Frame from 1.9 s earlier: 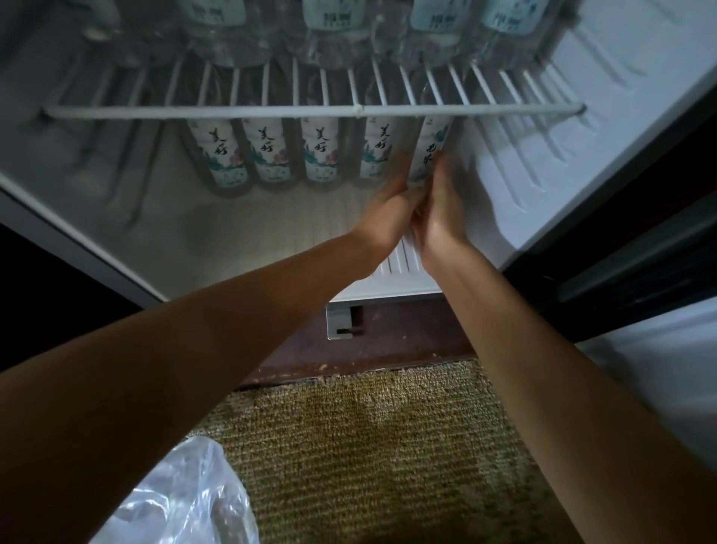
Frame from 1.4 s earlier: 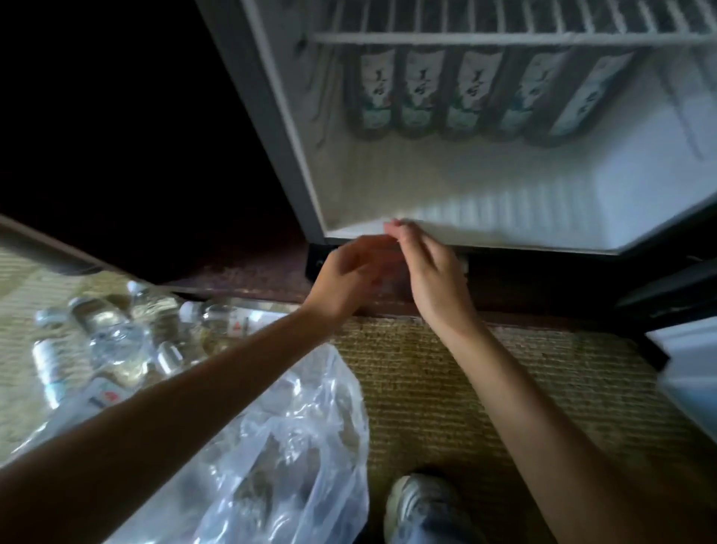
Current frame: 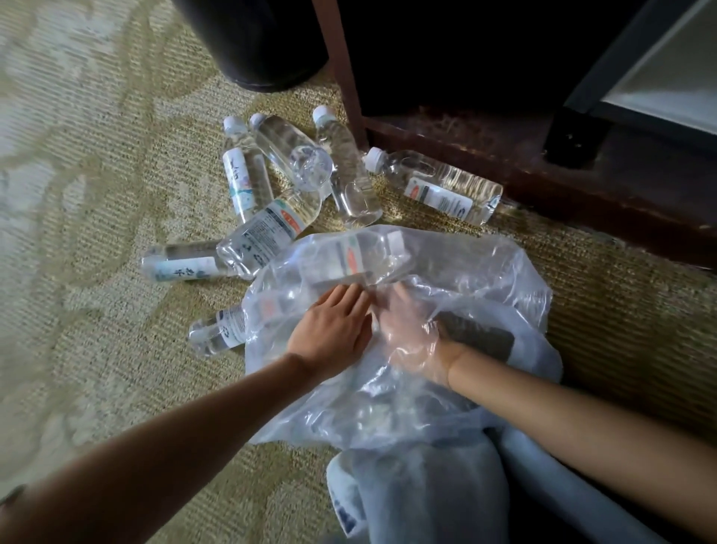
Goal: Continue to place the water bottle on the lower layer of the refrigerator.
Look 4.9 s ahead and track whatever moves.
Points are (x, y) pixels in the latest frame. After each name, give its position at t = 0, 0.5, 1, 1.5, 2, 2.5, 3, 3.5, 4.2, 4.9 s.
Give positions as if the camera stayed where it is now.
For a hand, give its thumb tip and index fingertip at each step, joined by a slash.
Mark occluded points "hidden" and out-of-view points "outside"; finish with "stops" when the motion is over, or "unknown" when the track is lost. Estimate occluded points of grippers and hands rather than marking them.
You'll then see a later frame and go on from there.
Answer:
clear water bottle with white and teal label: hidden hidden (457, 327) (474, 312) (519, 276) (618, 253) outside outside outside outside
translucent plastic bag: (392, 337) (394, 340) (394, 342) (391, 342) (422, 332) stops
left hand: (367, 316)/(363, 303) (367, 323)/(372, 308) (438, 322)/(433, 296) (482, 339)/(471, 280) (524, 323)/(491, 298) (650, 298)/(618, 288) outside outside outside (674, 175)/outside

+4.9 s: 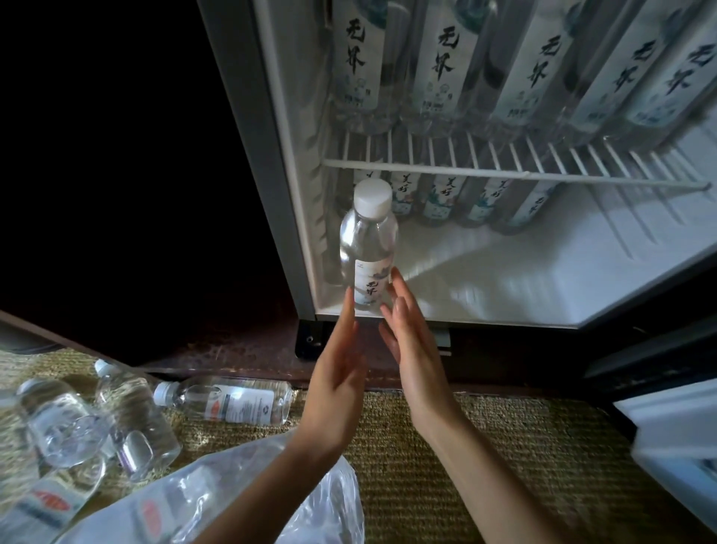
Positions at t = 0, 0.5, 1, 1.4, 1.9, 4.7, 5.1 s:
clear water bottle with white and teal label: (369, 249) (361, 231) (358, 207) (359, 206) (363, 217) stops
translucent plastic bag: (235, 502) (235, 502) (235, 502) (235, 502) (235, 502) outside outside
left hand: (361, 365)/(362, 291) (365, 322)/(351, 256) (364, 268)/(344, 213) (367, 264)/(348, 208) (328, 346)/(335, 293) outside/(271, 494) outside
right hand: (392, 297)/(389, 265) (389, 278)/(370, 253) (380, 239)/(361, 223) (379, 226)/(356, 227) (349, 310)/(338, 289) outside outside

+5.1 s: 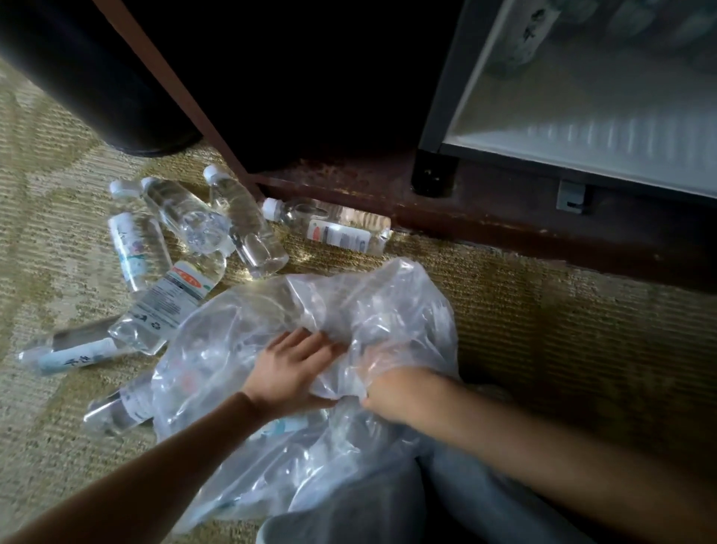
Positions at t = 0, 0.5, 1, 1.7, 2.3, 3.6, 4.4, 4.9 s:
clear water bottle with white and teal label: hidden (343, 383) (344, 366) (373, 323) (415, 281) (650, 77) (678, 20) (662, 30)
translucent plastic bag: (308, 393) (306, 392) (294, 393) (292, 398) (371, 290) stops
left hand: (348, 397)/(343, 341) (332, 396)/(326, 342) (367, 399)/(353, 329) (353, 380)/(344, 328) (452, 321)/(400, 247) (594, 145)/(583, 72) (612, 103)/(595, 34) (533, 191)/(560, 93)
right hand: (369, 396)/(369, 372) (378, 410)/(398, 409) (342, 389)/(366, 362) (367, 294)/(386, 294) (395, 215)/(399, 244) (575, 99)/(595, 52) (585, 78)/outside (609, 115)/(635, 68)

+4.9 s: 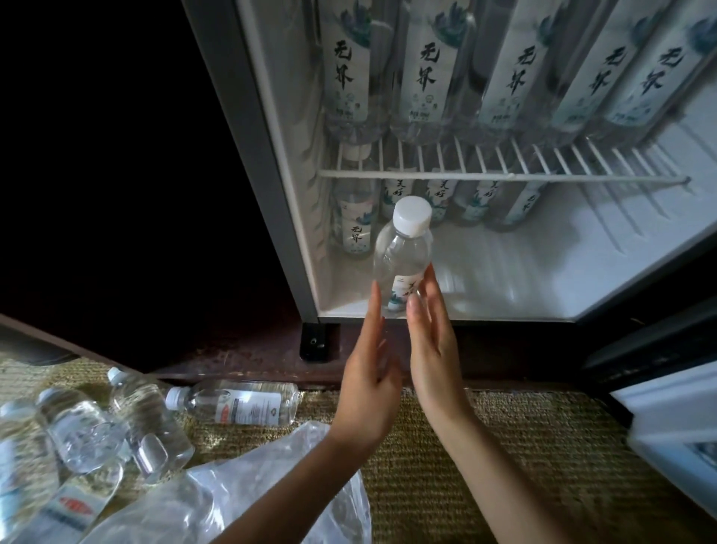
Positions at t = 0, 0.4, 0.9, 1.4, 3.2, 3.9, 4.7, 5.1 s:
clear water bottle with white and teal label: (402, 260) (398, 251) (399, 241) (405, 218) (402, 213) stops
translucent plastic bag: (241, 499) (241, 499) (241, 499) (241, 499) outside outside outside outside
left hand: (389, 354)/(377, 284) (400, 337)/(374, 271) (392, 340)/(380, 262) (397, 298)/(377, 228) outside outside unknown
right hand: (412, 298)/(424, 260) (414, 286)/(419, 253) (414, 279)/(419, 247) (412, 256)/(419, 228) outside outside unknown

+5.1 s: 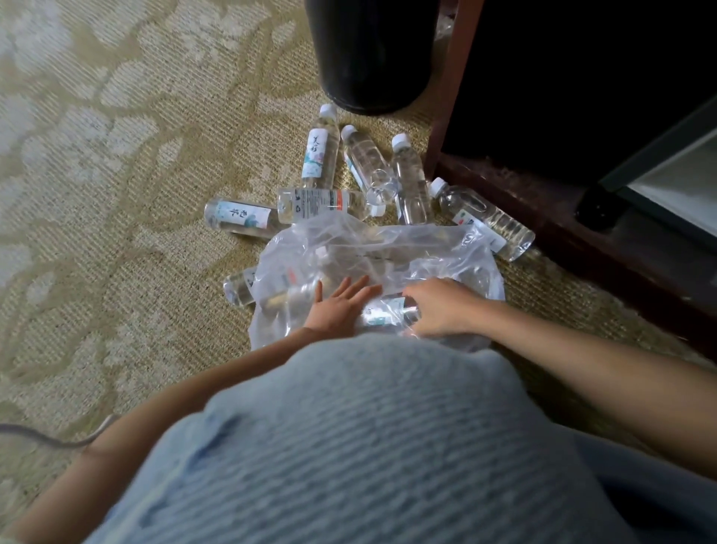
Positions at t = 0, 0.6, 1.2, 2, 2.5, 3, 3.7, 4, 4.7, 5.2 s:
clear water bottle with white and teal label: (387, 313) (423, 250) (472, 214) (644, 294) outside outside outside outside outside outside
left hand: (377, 334)/(381, 281) (403, 315)/(399, 265) (468, 204)/(449, 219) outside outside outside outside outside outside (629, 231)/(643, 232)
right hand: (403, 329)/(403, 308) (444, 202)/(445, 220) (557, 170)/(535, 200) (660, 383)/(675, 331) outside outside outside outside outside (677, 241)/(672, 231)

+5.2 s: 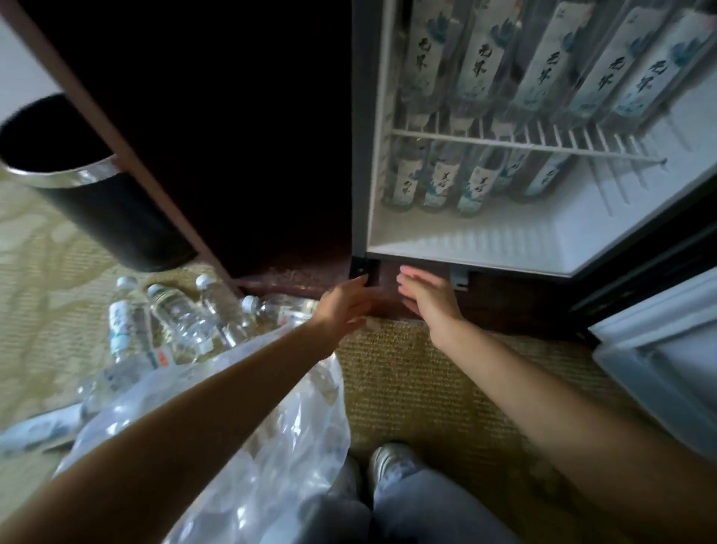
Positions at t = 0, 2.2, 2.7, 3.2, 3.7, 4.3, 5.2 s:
clear water bottle with white and teal label: hidden hidden (239, 452) (258, 400) (280, 368) (288, 369) (511, 297)
translucent plastic bag: (230, 443) (225, 414) (230, 412) (228, 416) (218, 424) stops
left hand: (366, 286)/(376, 282) (260, 479)/(252, 414) (259, 493)/(239, 424) (277, 492)/(250, 414) (286, 439)/(263, 402) (307, 391)/(283, 399) (523, 336)/(501, 325)
right hand: (398, 278)/(398, 271) (251, 444)/(256, 446) (233, 411)/(263, 415) (208, 384)/(225, 371) (255, 408)/(266, 392) (288, 351)/(277, 387) (496, 298)/(498, 300)

